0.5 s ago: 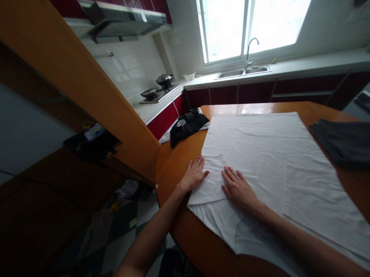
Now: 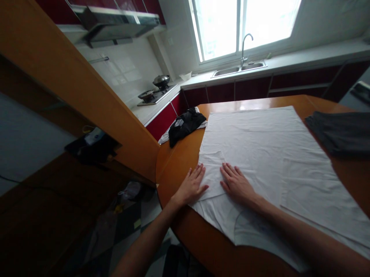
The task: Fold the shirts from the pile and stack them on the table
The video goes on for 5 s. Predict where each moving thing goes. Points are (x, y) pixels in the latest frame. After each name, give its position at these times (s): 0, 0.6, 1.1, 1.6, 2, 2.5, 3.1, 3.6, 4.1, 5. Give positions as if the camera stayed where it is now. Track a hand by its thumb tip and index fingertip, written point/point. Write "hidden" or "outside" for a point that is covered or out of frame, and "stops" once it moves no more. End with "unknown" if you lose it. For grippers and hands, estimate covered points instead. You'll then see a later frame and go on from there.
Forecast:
left hand: (207, 185)/(205, 168) (204, 165)/(203, 154) (200, 155)/(198, 146) (211, 163)/(211, 153) (216, 165)/(217, 154) (216, 163)/(220, 154) (225, 177)/(229, 165) (225, 185)/(232, 172) (216, 175)/(224, 164) (211, 183)/(219, 173)
right hand: (223, 182)/(220, 168) (222, 182)/(220, 168) (222, 182)/(219, 168) (221, 182)/(219, 168) (222, 181)/(219, 167) (232, 164)/(228, 155) (285, 171)/(282, 161) (279, 173)/(281, 160) (280, 173)/(281, 161) (268, 195)/(265, 180)

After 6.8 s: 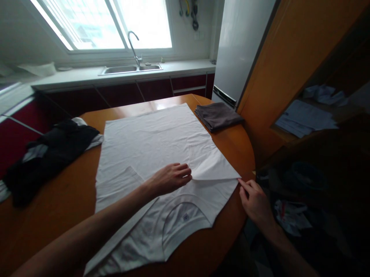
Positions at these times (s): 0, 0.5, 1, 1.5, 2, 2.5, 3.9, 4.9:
left hand: (189, 180)/(188, 182) (190, 146)/(188, 145) (190, 148)/(191, 143) (187, 174)/(189, 175) (188, 144)/(188, 144) (205, 168)/(208, 154) (126, 211)/(126, 192) (155, 232)/(156, 206)
right hand: (242, 187)/(236, 179) (240, 188)/(237, 179) (241, 189)/(237, 179) (241, 190)/(237, 181) (240, 190)/(237, 179) (241, 190)/(237, 180) (197, 156)/(198, 145) (193, 163)/(192, 151)

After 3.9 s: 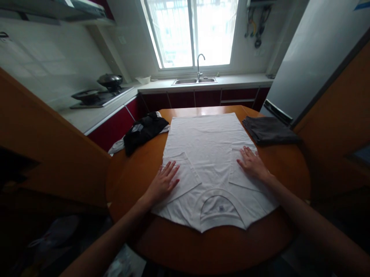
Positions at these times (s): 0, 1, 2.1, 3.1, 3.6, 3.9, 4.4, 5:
white T-shirt: (209, 161) (209, 161) (209, 161) (212, 173) (212, 169) (211, 159) stops
left hand: (178, 180)/(179, 167) (196, 204)/(200, 185) (185, 230)/(193, 228) (177, 246)/(185, 246) (172, 230)/(182, 229) (180, 184)/(183, 183) (169, 169)/(169, 168) (160, 186)/(158, 185)
right hand: (238, 160)/(240, 151) (234, 164)/(235, 154) (259, 217)/(254, 213) (269, 234)/(264, 237) (270, 219)/(269, 227) (252, 179)/(255, 184) (252, 168)/(252, 169) (266, 177)/(267, 182)

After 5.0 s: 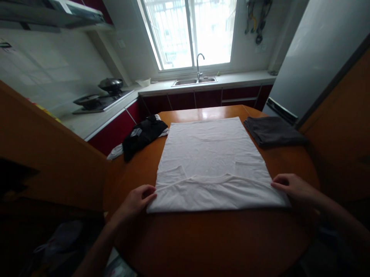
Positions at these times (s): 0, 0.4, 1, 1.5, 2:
white T-shirt: (210, 162) (211, 163) (210, 156) (210, 154) (209, 151)
left hand: (158, 194)/(156, 193) (159, 196)/(156, 195) (153, 170)/(151, 169) (162, 160)/(160, 159) (166, 152)/(163, 152)
right hand: (270, 184)/(272, 188) (271, 187)/(274, 191) (271, 156)/(272, 158) (255, 150)/(256, 151) (253, 144)/(253, 145)

